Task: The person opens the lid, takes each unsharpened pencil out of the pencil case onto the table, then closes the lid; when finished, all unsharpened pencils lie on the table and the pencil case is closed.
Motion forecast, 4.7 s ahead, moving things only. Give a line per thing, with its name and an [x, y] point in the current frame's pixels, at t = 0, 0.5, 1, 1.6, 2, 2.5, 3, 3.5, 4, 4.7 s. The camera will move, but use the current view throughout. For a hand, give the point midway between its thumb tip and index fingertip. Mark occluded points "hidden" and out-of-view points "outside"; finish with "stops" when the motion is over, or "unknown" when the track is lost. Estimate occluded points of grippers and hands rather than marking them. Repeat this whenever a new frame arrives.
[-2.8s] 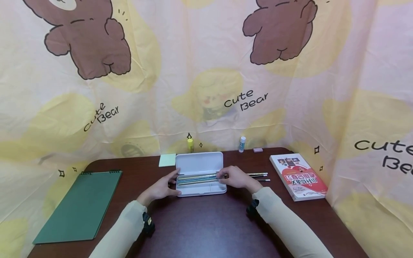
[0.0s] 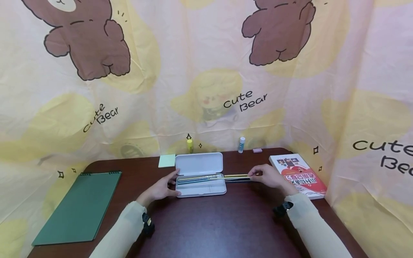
yellow pencil: [229, 177] [245, 181] [248, 183] stops
right hand: [253, 177] [266, 180] [269, 182] [267, 181] [264, 178] [255, 175] [239, 175] [226, 177] [221, 179] [219, 180]

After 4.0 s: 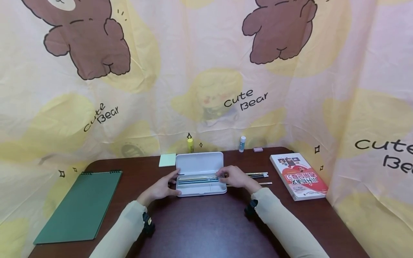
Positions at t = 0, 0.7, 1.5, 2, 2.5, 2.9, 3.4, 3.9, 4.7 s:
light blue pencil: [197, 180] [197, 180] [197, 182] [198, 182] [197, 182] [198, 181] [201, 179] [211, 178] [238, 174]
right hand: [221, 178] [219, 180] [220, 183] [221, 184] [221, 183] [220, 183] [224, 179] [235, 175] [259, 173]

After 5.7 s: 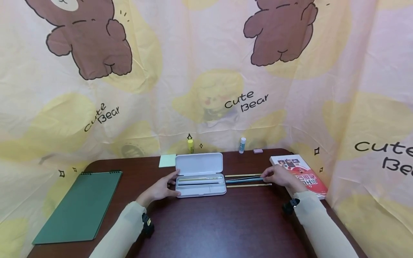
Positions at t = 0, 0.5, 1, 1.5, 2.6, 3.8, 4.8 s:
dark blue pencil: [198, 184] [198, 184] [198, 184] [198, 184] [198, 184] [199, 182] [216, 182]
right hand: [266, 179] [265, 180] [260, 176] [248, 174] [220, 182] [219, 184] [237, 180]

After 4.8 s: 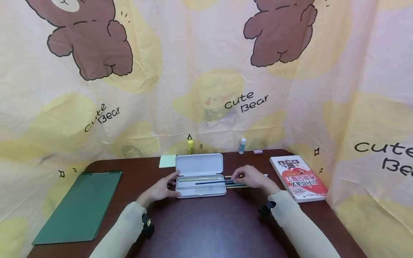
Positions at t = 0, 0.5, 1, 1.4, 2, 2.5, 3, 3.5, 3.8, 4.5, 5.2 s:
dark blue pencil: [216, 182] [231, 181] [246, 185] [247, 188] [248, 188] [249, 188] [249, 188] hidden hidden hidden hidden
right hand: [237, 181] [252, 180] [265, 184] [268, 187] [266, 186] [259, 180] [243, 176] [229, 177] [223, 179] [219, 185] [220, 185]

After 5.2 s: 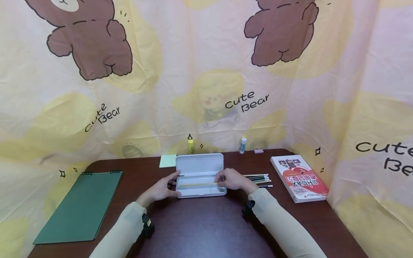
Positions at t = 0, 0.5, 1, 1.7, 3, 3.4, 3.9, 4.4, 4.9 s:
yellow pencil: [199, 184] [199, 185] [207, 181] [229, 179] [249, 189] [250, 191] [253, 194] stops
right hand: [220, 185] [220, 184] [229, 181] [251, 179] [270, 187] [269, 186] [266, 184] [256, 181] [238, 180]

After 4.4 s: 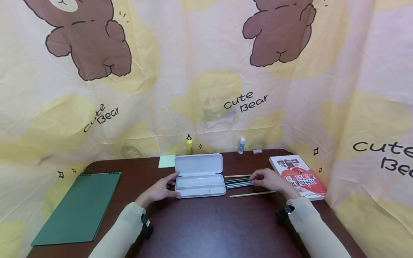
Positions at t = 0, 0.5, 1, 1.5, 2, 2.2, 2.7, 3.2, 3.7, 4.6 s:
dark green pencil: hidden hidden hidden hidden hidden [197, 188] [198, 185] [202, 184] [217, 181] [245, 185]
right hand: [255, 181] [237, 180] [223, 182] [218, 185] [218, 187] [218, 186] [218, 185] [222, 183] [238, 180] [264, 185]

